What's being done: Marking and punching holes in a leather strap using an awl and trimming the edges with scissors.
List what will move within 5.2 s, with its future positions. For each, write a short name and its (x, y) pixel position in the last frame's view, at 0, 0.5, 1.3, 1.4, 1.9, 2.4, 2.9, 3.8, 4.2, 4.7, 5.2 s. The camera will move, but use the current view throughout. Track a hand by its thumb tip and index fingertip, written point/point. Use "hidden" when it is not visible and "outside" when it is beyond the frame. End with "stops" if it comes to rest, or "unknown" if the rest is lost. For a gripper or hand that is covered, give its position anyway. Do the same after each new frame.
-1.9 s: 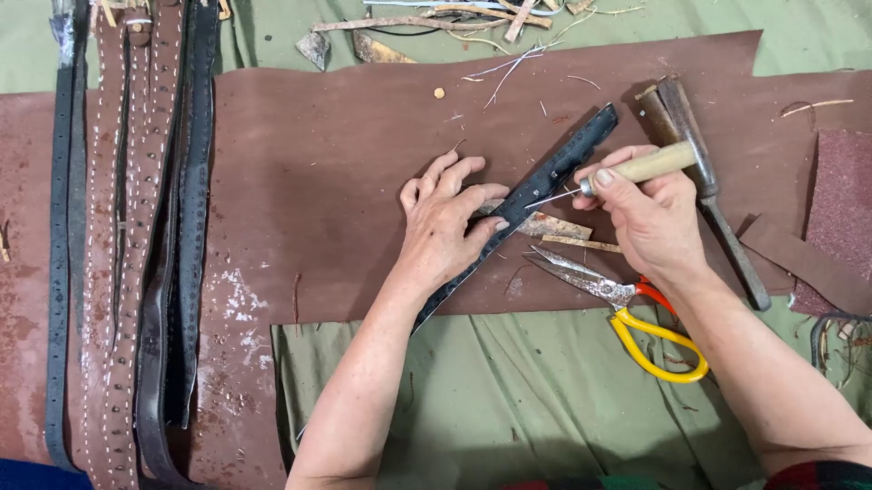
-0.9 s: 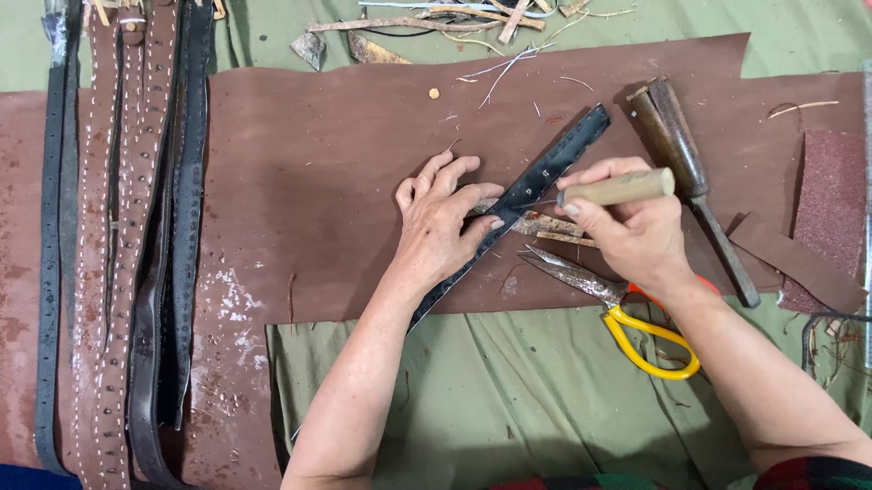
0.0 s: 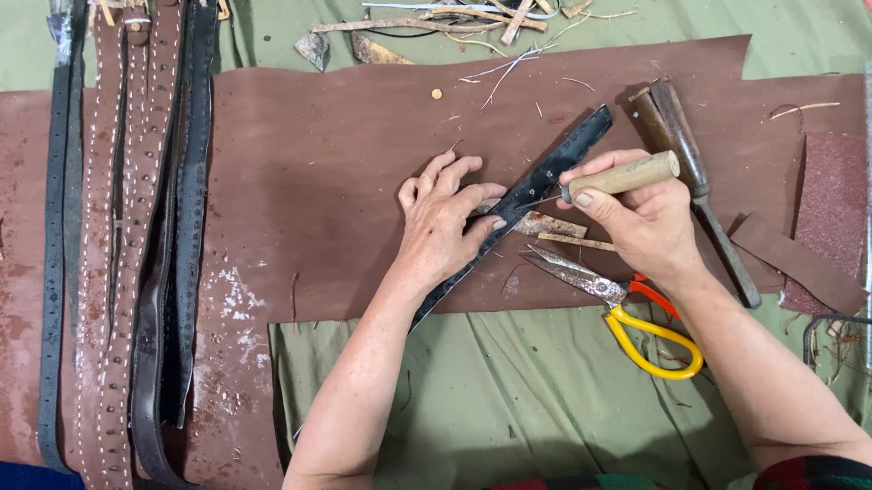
wooden-handled awl: (614, 180) (617, 178) (618, 177) (617, 177) (612, 181) (578, 218) (584, 211) (543, 180) (549, 184) (544, 196) (544, 188)
black leather strap: (505, 211) (505, 211) (505, 211) (506, 210) (504, 211) (500, 215) (499, 226) (484, 234) stops
heavy chisel with dark thick handle: (691, 180) (691, 180) (691, 180) (691, 180) (691, 180) (691, 180) (691, 180) (690, 162) (811, 152) (677, 207) (661, 201)
left hand: (500, 223)/(502, 192) (500, 224)/(502, 193) (499, 223)/(502, 192) (499, 223)/(502, 192) (499, 222)/(501, 191) (525, 207)/(512, 167) (544, 226)/(547, 175) (540, 206)/(535, 179) (543, 210)/(538, 181) (541, 213)/(540, 185) (541, 212)/(532, 181)
right hand: (573, 195)/(584, 171) (576, 192)/(587, 168) (578, 192)/(589, 166) (575, 190)/(587, 167) (568, 196)/(579, 177) (536, 221)/(560, 193) (546, 221)/(565, 193) (662, 169)/(696, 126) (748, 180)/(854, 104) (616, 233)/(620, 151) (581, 210)/(596, 152)

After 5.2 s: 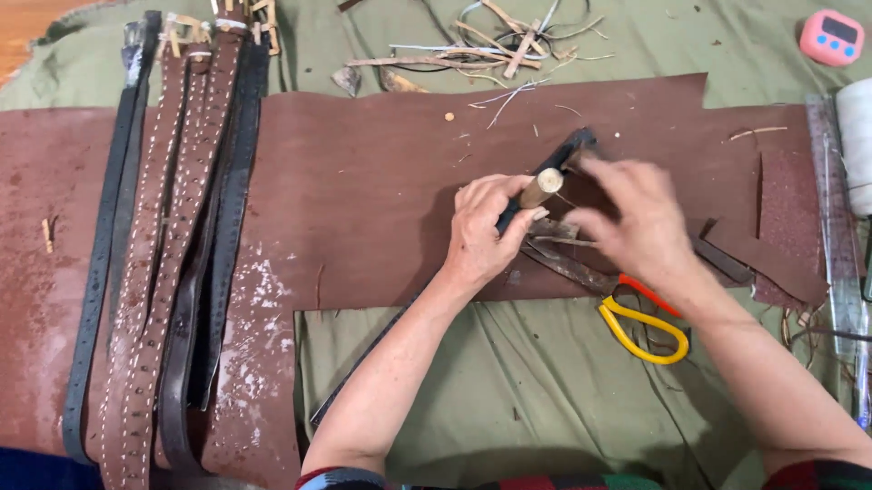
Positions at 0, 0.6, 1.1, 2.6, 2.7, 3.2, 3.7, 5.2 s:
wooden-handled awl: (540, 189) (599, 191) (604, 182) (611, 189) (612, 189) (608, 203) (572, 204) (545, 190)
black leather strap: (490, 229) (498, 224) (503, 222) (506, 220) (506, 219) (505, 220) (502, 219) (498, 234)
heavy chisel with dark thick handle: (640, 207) (642, 200) (642, 200) (642, 200) (642, 200) (642, 200) (642, 200) (750, 180)
left hand: (538, 209)/(530, 182) (494, 221)/(492, 210) (497, 219)/(507, 201) (512, 231)/(508, 205) (512, 230)/(508, 204) (509, 229)/(509, 207) (507, 225)/(505, 197) (560, 206)/(556, 182)
right hand: (572, 215)/(583, 163) (548, 205)/(553, 191) (558, 196)/(559, 184) (569, 193)/(577, 186) (569, 192)/(577, 185) (553, 212)/(561, 201) (528, 213)/(530, 208) (693, 210)/(763, 138)

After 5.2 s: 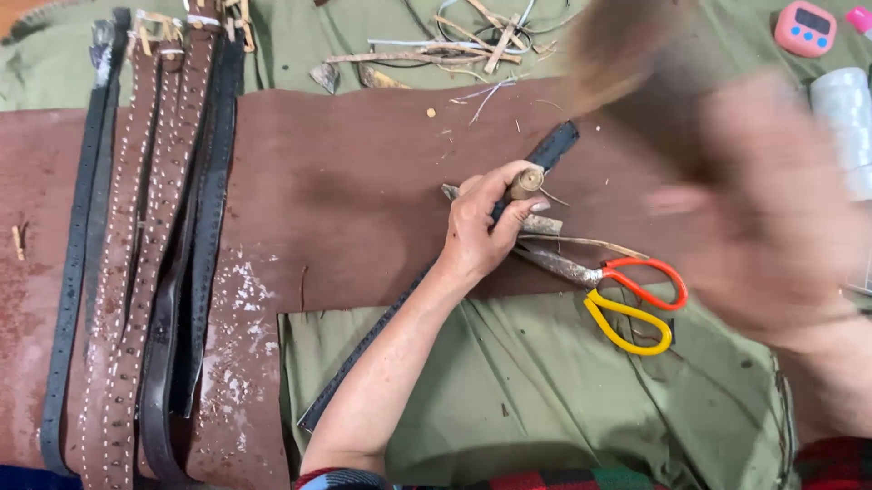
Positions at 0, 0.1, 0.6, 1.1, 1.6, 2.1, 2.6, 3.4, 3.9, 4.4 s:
wooden-handled awl: (525, 184) (529, 191) (523, 186) (568, 184) (589, 184) (605, 176) (595, 181) (591, 183) (581, 178) (524, 177)
heavy chisel with dark thick handle: (722, 170) (621, 202) (630, 189) (623, 188) stops
left hand: (540, 199)/(535, 175) (539, 197)/(523, 205) (543, 203)/(534, 171) (492, 228)/(492, 195) (496, 230)/(492, 194) (500, 233)/(490, 194) (498, 231)/(490, 195) (498, 237)/(493, 196) (498, 235)/(491, 195) (504, 193)/(509, 154)
right hand: (667, 201)/(731, 128) (564, 213)/(560, 150) (574, 200)/(584, 145) (590, 188)/(582, 159) (594, 171)/(596, 168) (592, 170)/(587, 167) (581, 176)/(575, 175) (574, 178)/(573, 175) (549, 182)/(556, 173) (499, 196)/(520, 186)

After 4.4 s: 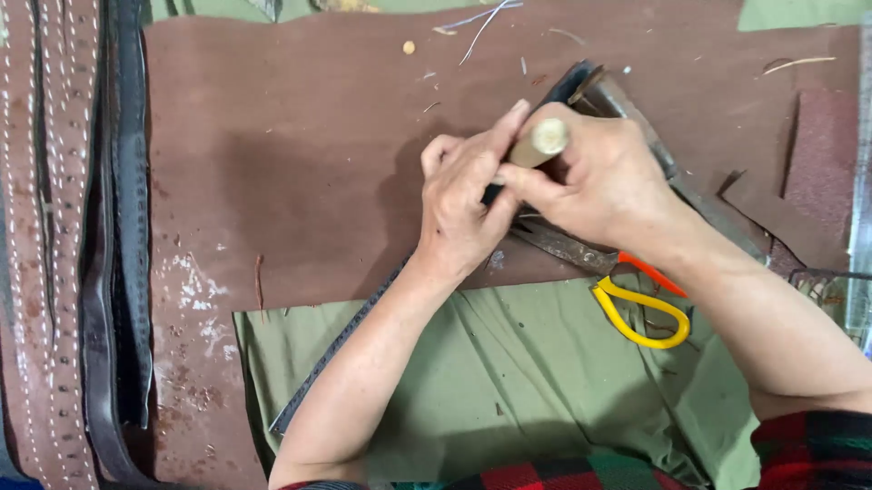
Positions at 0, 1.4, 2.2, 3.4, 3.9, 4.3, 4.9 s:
wooden-handled awl: (537, 147) (505, 134) (591, 146) (626, 143) (621, 143) (613, 152) (542, 181)
heavy chisel with dark thick handle: (657, 152) (703, 121) (659, 148) stops
left hand: (510, 168)/(519, 117) (531, 173)/(510, 146) (494, 198)/(498, 161) (492, 199)/(501, 161) (495, 201)/(501, 162) (496, 200)/(501, 163) (513, 201)/(535, 144)
right hand: (503, 170)/(531, 156) (659, 119)/(689, 48) (585, 158)/(601, 121) (625, 134)/(636, 126) (619, 132)/(629, 127) (604, 157)/(618, 135) (514, 202)/(524, 168)

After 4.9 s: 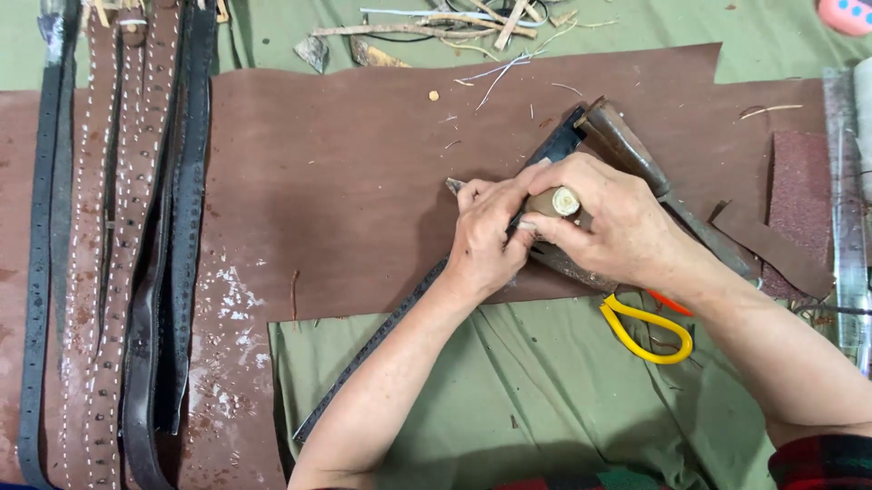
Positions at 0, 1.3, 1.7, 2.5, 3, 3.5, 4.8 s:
wooden-handled awl: (550, 204) (539, 186) (545, 197) (610, 170) (595, 160) (581, 159) (595, 160)
black leather strap: (488, 218) (484, 230) (487, 227) (504, 233) stops
heavy chisel with dark thick handle: (655, 184) (697, 153) (669, 183) stops
thin flat wooden stick: (597, 246) (597, 246) (597, 246) (597, 246) (606, 254) (431, 131) (351, 117)
small round tan disc: (433, 95) (433, 95) (433, 95) (433, 95) (433, 95) hidden (411, 101)
left hand: (525, 223)/(544, 174) (550, 211)/(539, 184) (553, 215)/(545, 194) (470, 170)/(475, 155) (556, 260)/(556, 245) (389, 188)/(391, 176) (421, 99)/(414, 98)
right hand: (527, 221)/(536, 192) (669, 166)/(694, 99) (586, 224)/(607, 147) (612, 145)/(631, 132) (602, 134)/(618, 131) (589, 130)/(603, 125) (599, 132)/(609, 127)

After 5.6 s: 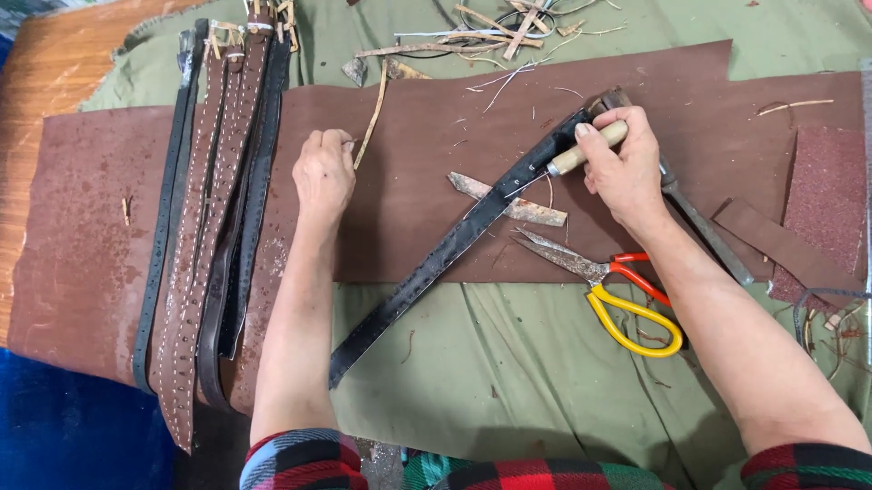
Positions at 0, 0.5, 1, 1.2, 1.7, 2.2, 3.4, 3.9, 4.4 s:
wooden-handled awl: (580, 152) (583, 156) (577, 173) (551, 212) (648, 149) (584, 212) stops
scissors with yellow and orange handles: (595, 274) (595, 274) (595, 274) (595, 274) (595, 274) (595, 272) (557, 266) (554, 265) (571, 262)
left hand: (346, 148)/(343, 145) (486, 201)/(474, 189) (489, 203)/(488, 188) (493, 204)/(489, 188) (504, 216)/(487, 189) (492, 208)/(492, 204) (495, 210)/(499, 190) (493, 211)/(499, 190) (488, 211)/(503, 200)
right hand: (583, 124)/(595, 121) (585, 128)/(598, 127) (557, 173)/(575, 168) (530, 226)/(530, 203) (644, 147)/(655, 132) (623, 310)/(613, 271) (589, 280)/(566, 302) (579, 280)/(568, 306) (590, 281)/(559, 282)

